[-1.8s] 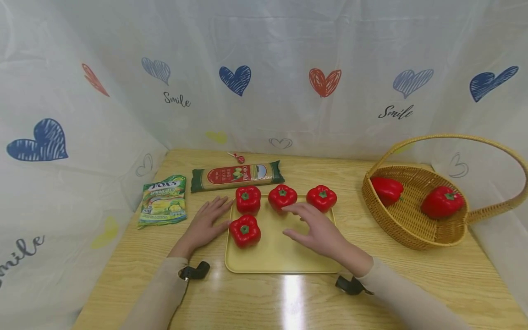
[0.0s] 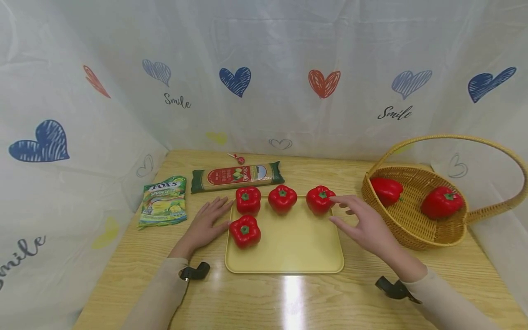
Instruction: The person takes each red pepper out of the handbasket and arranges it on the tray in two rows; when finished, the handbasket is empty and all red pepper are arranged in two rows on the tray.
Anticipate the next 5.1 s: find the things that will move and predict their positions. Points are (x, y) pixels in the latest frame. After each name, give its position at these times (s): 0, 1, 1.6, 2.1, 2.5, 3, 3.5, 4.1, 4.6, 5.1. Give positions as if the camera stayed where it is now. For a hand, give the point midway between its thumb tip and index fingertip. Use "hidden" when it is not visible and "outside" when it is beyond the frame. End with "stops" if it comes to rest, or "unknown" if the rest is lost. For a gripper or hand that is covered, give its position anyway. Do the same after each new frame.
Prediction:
red bell pepper: (442, 204) (442, 204) (442, 204) (442, 204) (442, 204) (440, 203) (440, 203) (437, 202) (429, 201) (428, 203)
right hand: (331, 211) (358, 205) (379, 201) (399, 200) (415, 198) (434, 195) (439, 192) (436, 193) (430, 195) (430, 197)

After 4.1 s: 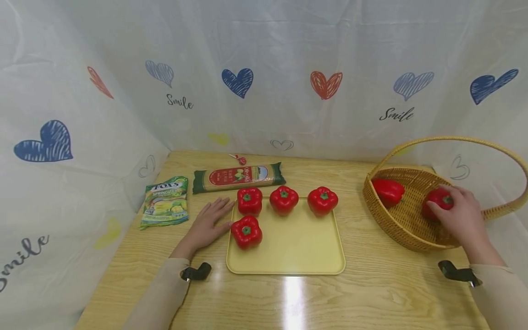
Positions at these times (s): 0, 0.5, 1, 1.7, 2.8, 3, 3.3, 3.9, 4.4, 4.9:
red bell pepper: (439, 204) (431, 202) (430, 204) (430, 206) (428, 207) (428, 206) (425, 206) (419, 205) (415, 205) (407, 207)
right hand: (438, 194) (432, 197) (432, 199) (429, 200) (428, 199) (427, 199) (423, 199) (416, 200) (412, 200) (404, 203)

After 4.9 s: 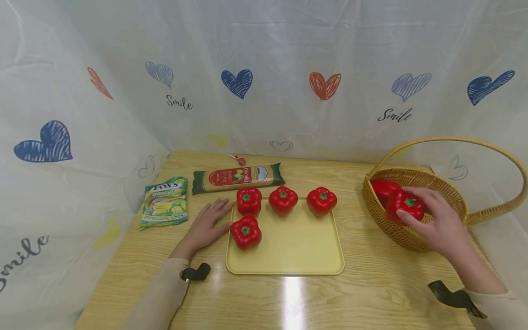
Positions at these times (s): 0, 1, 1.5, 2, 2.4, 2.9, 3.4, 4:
red bell pepper: (405, 207) (375, 216) (361, 220) (347, 222) (337, 224) (322, 226) (310, 226) (297, 228)
right hand: (403, 203) (369, 217) (355, 221) (341, 223) (331, 224) (314, 226) (302, 227) (289, 229)

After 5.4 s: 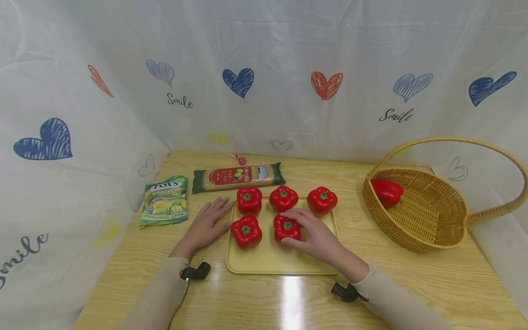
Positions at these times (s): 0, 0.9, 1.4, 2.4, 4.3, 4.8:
right hand: (278, 230) (280, 230) (284, 230) (303, 228) (373, 202) (385, 198)

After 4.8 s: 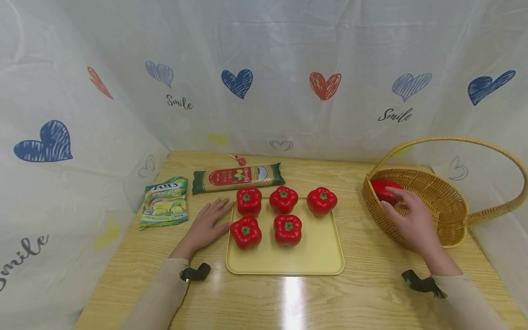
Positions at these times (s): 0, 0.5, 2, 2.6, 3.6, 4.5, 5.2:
red bell pepper: (386, 191) (386, 191) (392, 197) (398, 201) stops
right hand: (385, 198) (391, 194) (395, 195) stops

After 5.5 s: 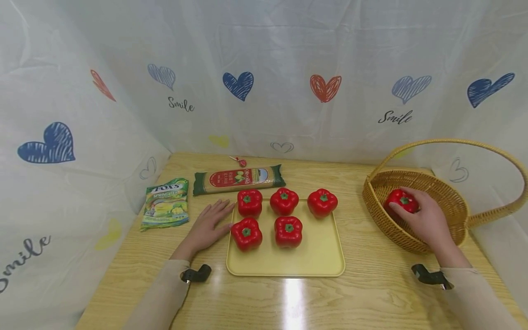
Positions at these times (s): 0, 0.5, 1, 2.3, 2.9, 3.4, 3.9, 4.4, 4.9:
red bell pepper: (401, 203) (403, 203) (405, 204) (395, 207) (377, 216) (363, 223) (350, 227) (340, 230) (331, 232)
right hand: (397, 198) (400, 196) (402, 196) (389, 201) (370, 213) (354, 222) (343, 227) (332, 229) (322, 230)

